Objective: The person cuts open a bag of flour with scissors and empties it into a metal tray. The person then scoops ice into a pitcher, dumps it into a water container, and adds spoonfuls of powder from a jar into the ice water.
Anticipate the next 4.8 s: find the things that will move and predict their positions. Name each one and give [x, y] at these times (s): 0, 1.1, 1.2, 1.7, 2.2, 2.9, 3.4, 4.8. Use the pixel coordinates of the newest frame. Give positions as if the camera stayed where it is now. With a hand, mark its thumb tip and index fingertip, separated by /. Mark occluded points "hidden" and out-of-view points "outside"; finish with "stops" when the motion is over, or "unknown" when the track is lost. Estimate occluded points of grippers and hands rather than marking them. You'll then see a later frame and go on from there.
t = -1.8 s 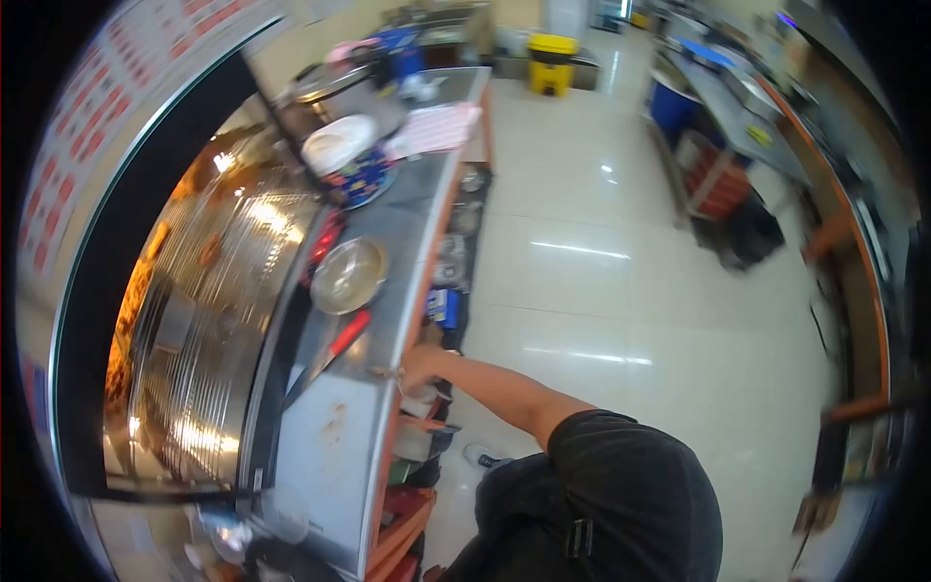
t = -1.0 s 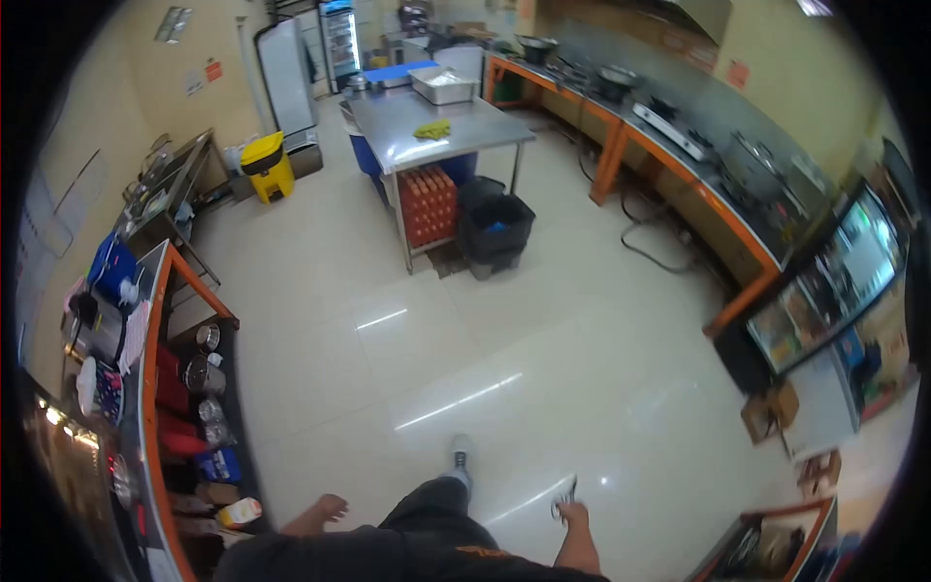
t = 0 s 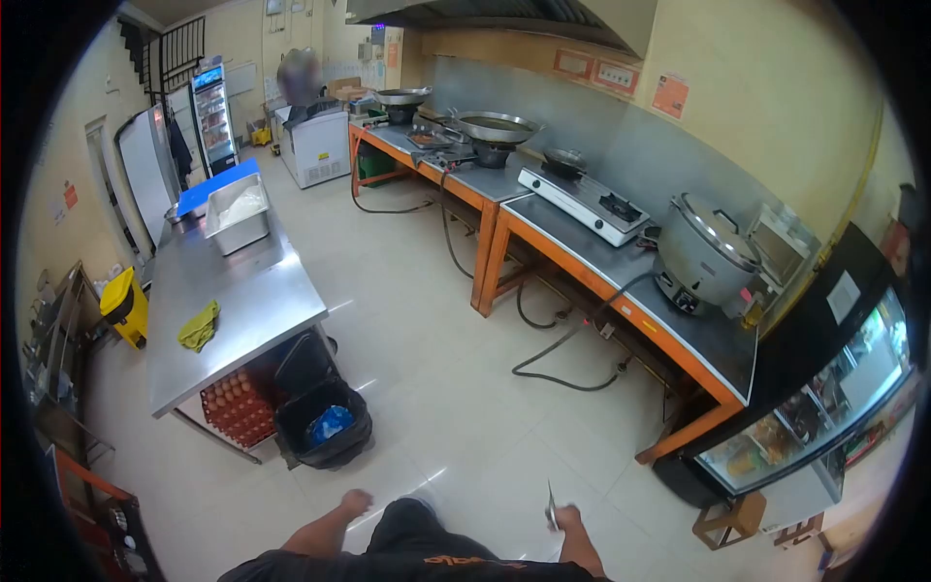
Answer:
metal kitchen scissors: [551, 506] [405, 158] [393, 151] [322, 150] [272, 151] [244, 156] [237, 165] [232, 171]
clear plastic flour bag: [244, 201] [244, 201] [244, 201] [244, 201] [242, 200] [236, 186] [239, 191] [235, 177]
left hand: [369, 499]/[371, 501] [362, 222]/[361, 225] [348, 200]/[346, 202] [262, 172]/[259, 172] [253, 195]/[251, 196] [235, 179]/[230, 175] [235, 177]/[231, 179] [221, 165]/[222, 169]
right hand: [546, 512]/[552, 520] [405, 156]/[407, 164] [392, 148]/[390, 159] [324, 144]/[324, 156] [275, 148]/[277, 155] [251, 152]/[252, 156] [245, 159]/[245, 162] [242, 162]/[235, 165]

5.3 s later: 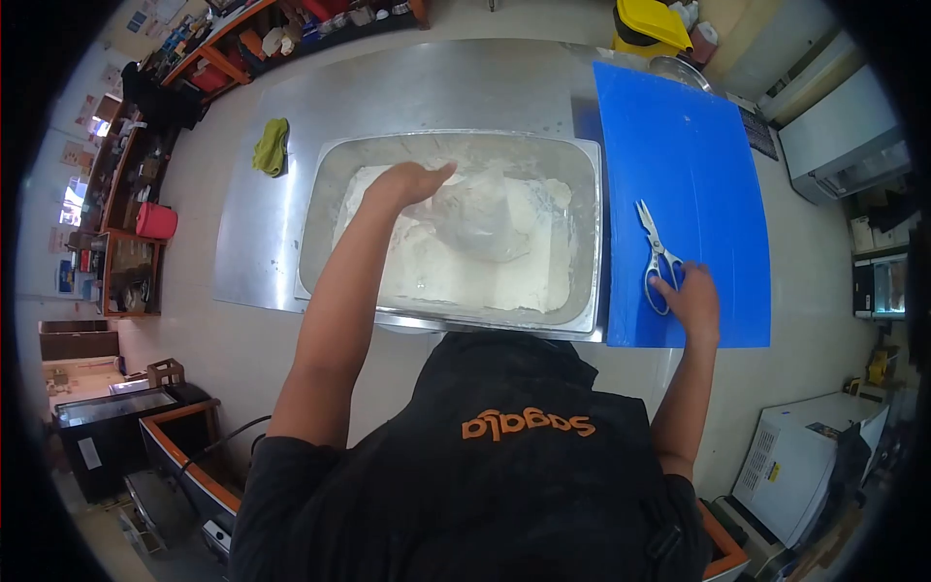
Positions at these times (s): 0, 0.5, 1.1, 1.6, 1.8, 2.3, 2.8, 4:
clear plastic flour bag: [483, 215] [485, 222] [420, 134] [361, 144] [370, 140] [386, 164] [392, 192] [474, 198]
left hand: [452, 174]/[417, 181] [467, 180]/[463, 193] [382, 154]/[376, 135] [299, 117]/[330, 101] [303, 116]/[327, 100] [319, 126]/[344, 113] [379, 159]/[387, 142] [372, 214]/[373, 198]
right hand: [661, 278]/[686, 270] [549, 228]/[529, 277] [459, 123]/[443, 110] [401, 137]/[411, 96] [402, 134]/[418, 89] [442, 139]/[453, 97] [411, 160]/[408, 138] [589, 147]/[590, 137]

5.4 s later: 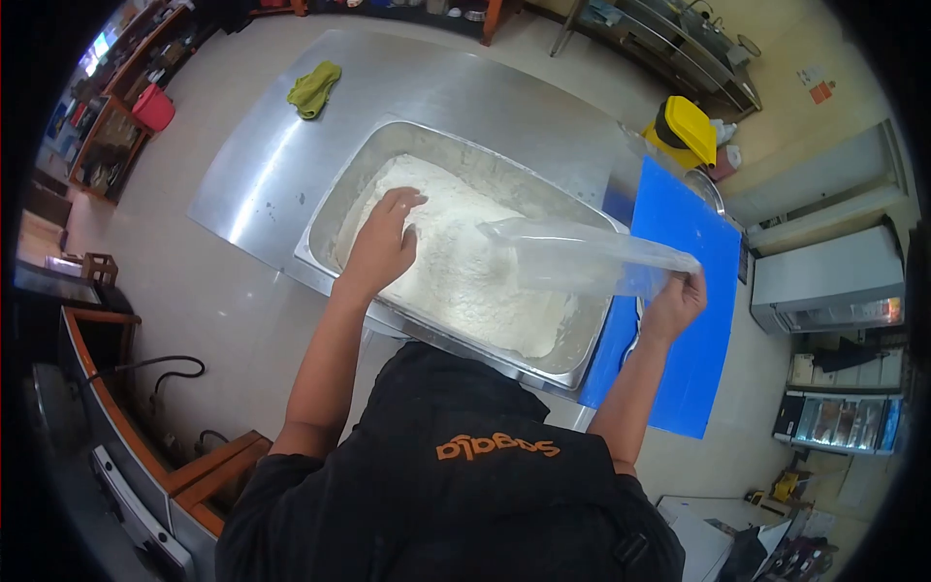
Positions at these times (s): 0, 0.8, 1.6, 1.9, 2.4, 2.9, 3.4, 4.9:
clear plastic flour bag: [596, 259] [587, 259] [712, 369] [693, 530] outside outside outside hidden
left hand: [419, 226]/[424, 205] [428, 218]/[444, 182] [574, 351]/[596, 343] [658, 537]/[666, 537] [602, 458]/[600, 451] [710, 478]/[706, 474] [725, 527]/[724, 517] [709, 546]/[705, 544]
right hand: [678, 261]/[674, 255] [666, 287]/[659, 278] [686, 444]/[687, 442] [656, 569]/[659, 569] outside outside outside outside

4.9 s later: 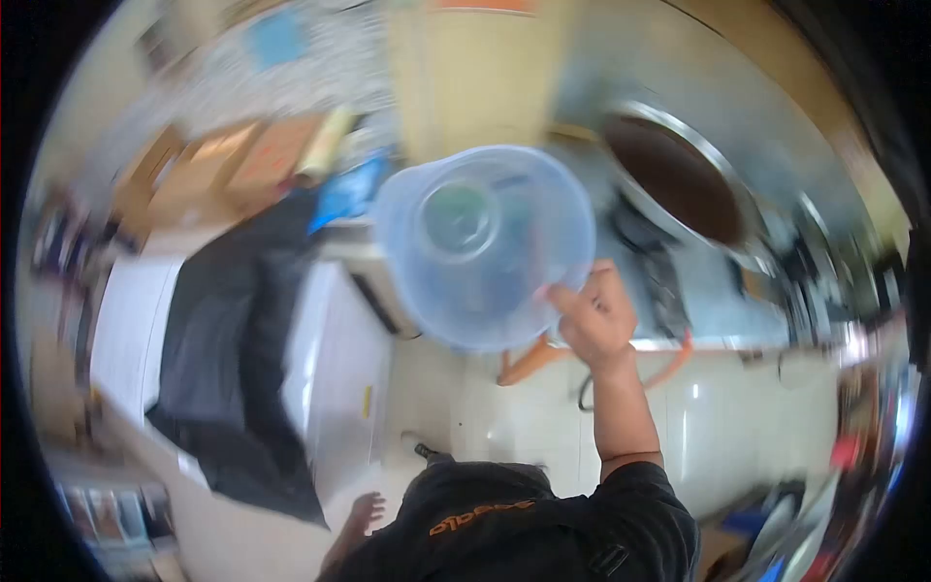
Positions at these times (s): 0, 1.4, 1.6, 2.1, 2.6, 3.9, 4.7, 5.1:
clear plastic measuring pitcher: [484, 244] [827, 445] [842, 427] [845, 449] [839, 481] [858, 484] [865, 462] [862, 466]
left hand: [374, 495]/[380, 493] [824, 440]/[820, 440] [841, 421]/[835, 418] [847, 403]/[845, 398] [862, 426]/[860, 423] [866, 445]/[865, 444] stops
right hand: [551, 294]/[550, 293] [832, 455]/[827, 461] [847, 438]/[842, 443] [846, 454]/[844, 453] [842, 482]/[839, 481] [860, 485]/[859, 486] [867, 464]/[867, 465] [865, 468]/[865, 468]

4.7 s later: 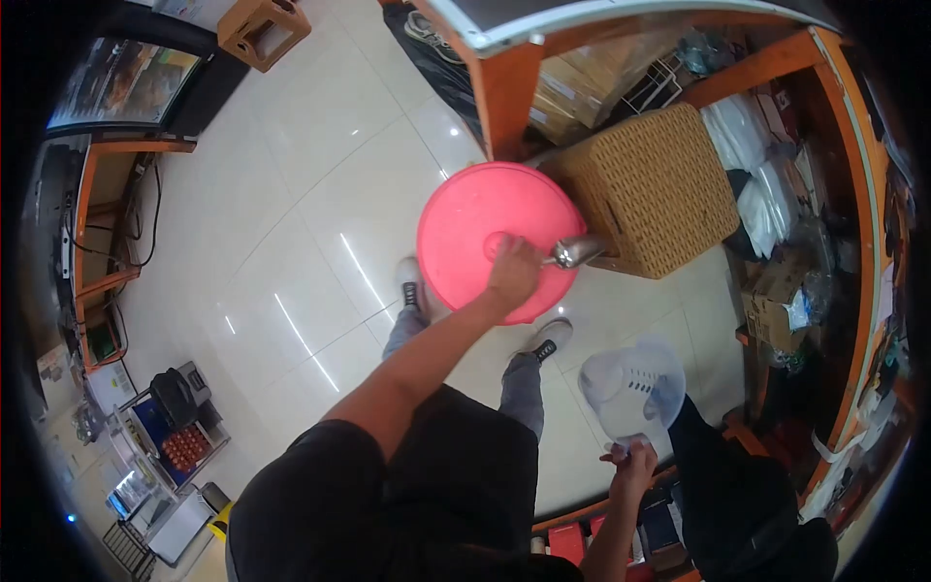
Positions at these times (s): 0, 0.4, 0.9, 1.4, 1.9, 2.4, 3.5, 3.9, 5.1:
clear plastic measuring pitcher: [633, 388] [608, 402] [606, 406] [720, 463] [831, 453] [877, 386] [895, 377] [890, 379] [883, 377]
metal ice scoop: [573, 252] [504, 214] [507, 213] [512, 226] [574, 358] [869, 124] hidden [885, 177] hidden
left hand: [534, 268]/[534, 259] [489, 250]/[480, 246] [522, 262]/[501, 238] [530, 264]/[505, 257] [658, 358]/[641, 369] [889, 167]/[881, 165] unknown
right hand: [637, 438]/[627, 442] [615, 446]/[607, 450] [608, 449]/[600, 456] [732, 476]/[738, 474] [846, 457]/[850, 442] [883, 400]/[886, 381] [898, 389]/[895, 370] [893, 391]/[889, 374] [886, 390]/[883, 372]

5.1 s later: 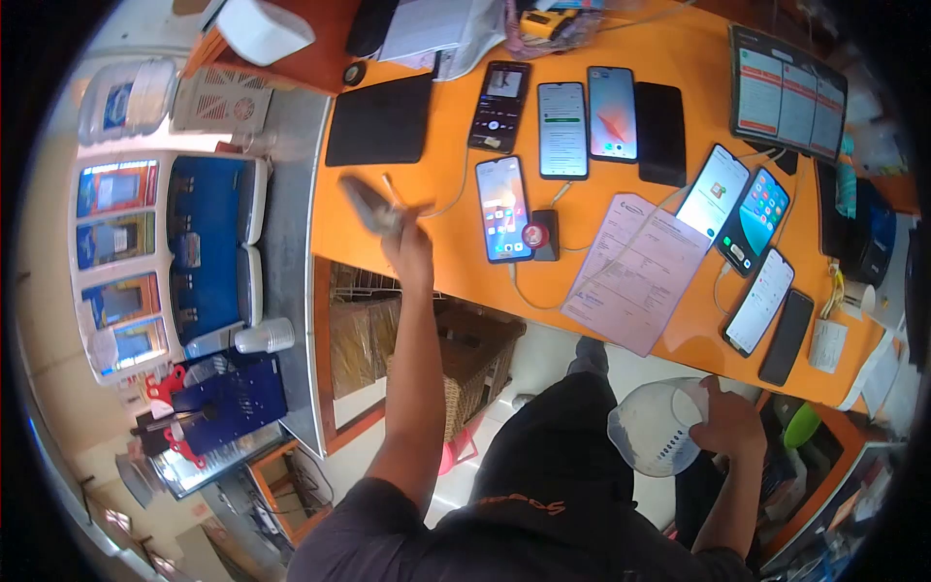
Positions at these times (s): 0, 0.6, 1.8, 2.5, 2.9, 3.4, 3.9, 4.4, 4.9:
clear plastic measuring pitcher: [660, 426] [556, 422] [397, 479] [417, 439] [430, 417] [426, 424] [429, 430] [436, 425] [439, 419]
metal ice scoop: [371, 207] [370, 488] [376, 465] [445, 549] [453, 548] [453, 540] [452, 540] [447, 541] hidden
round pink bucket lid: [445, 457] [445, 457] [405, 463] [484, 529] [496, 534] [497, 529] [494, 529] [489, 534] [478, 537]
left hand: [412, 211]/[425, 212] [389, 488]/[392, 489] [385, 476]/[386, 476] [448, 544]/[454, 544] [456, 544]/[462, 541] [456, 536]/[464, 534] [456, 536]/[462, 533] [451, 536]/[457, 533] [442, 537]/[445, 534]
right hand: [701, 431]/[710, 384] [563, 444]/[561, 407] [395, 493]/[395, 485] [429, 452]/[433, 451] [442, 431]/[445, 429] [439, 437]/[439, 431] [432, 439]/[431, 432] [437, 432]/[439, 425] [442, 435]/[442, 429]

